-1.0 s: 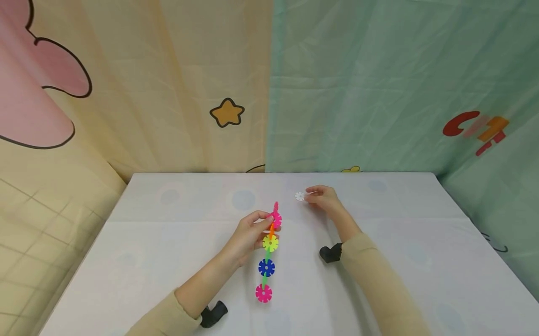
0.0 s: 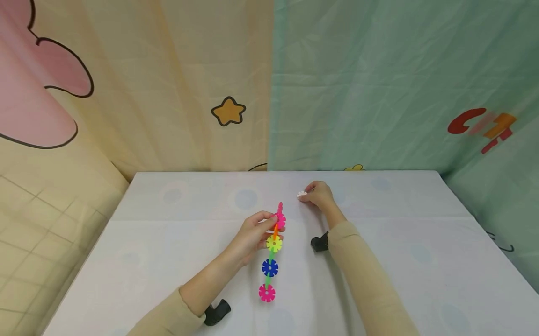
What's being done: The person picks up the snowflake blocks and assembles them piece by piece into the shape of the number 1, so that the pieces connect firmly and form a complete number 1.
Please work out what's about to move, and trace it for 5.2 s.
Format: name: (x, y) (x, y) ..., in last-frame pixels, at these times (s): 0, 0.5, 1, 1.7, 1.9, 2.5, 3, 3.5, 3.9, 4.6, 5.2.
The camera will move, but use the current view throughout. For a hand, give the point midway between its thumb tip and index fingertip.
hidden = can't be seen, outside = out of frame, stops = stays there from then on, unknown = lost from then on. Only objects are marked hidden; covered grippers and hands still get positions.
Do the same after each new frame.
multicolored snowflake block chain: (273, 252) (272, 252) (271, 252) (272, 252) (272, 252) (271, 255) (269, 254) (271, 251) (272, 245) (267, 231) (277, 221)
white snowflake block: (302, 194) (301, 198) (293, 195) (281, 195) (280, 196) (278, 200) (276, 200) (279, 198) (278, 194) (266, 185) (272, 178)
left hand: (276, 219) (275, 220) (274, 218) (276, 219) (276, 219) (275, 224) (273, 222) (275, 220) (275, 216) (265, 204) (272, 197)
right hand: (301, 196) (299, 196) (292, 192) (281, 192) (280, 192) (278, 197) (276, 199) (279, 195) (279, 190) (279, 220) (279, 227)

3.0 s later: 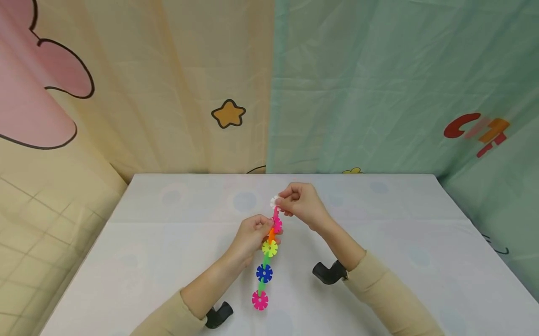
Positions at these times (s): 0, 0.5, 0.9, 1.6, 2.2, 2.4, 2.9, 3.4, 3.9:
multicolored snowflake block chain: (268, 256) (271, 253) (271, 247) (266, 233) (276, 223) (280, 219) (281, 219) (280, 220) (276, 223)
white snowflake block: (275, 203) (278, 200) (277, 196) (266, 187) (272, 181) (277, 179) (278, 185) (277, 188) (274, 188)
left hand: (272, 224) (275, 222) (274, 218) (264, 206) (271, 199) (274, 198) (274, 201) (271, 202) (230, 195)
right hand: (275, 201) (278, 198) (279, 192) (278, 223) (278, 229) (282, 224) (283, 223) (282, 222) (325, 207)

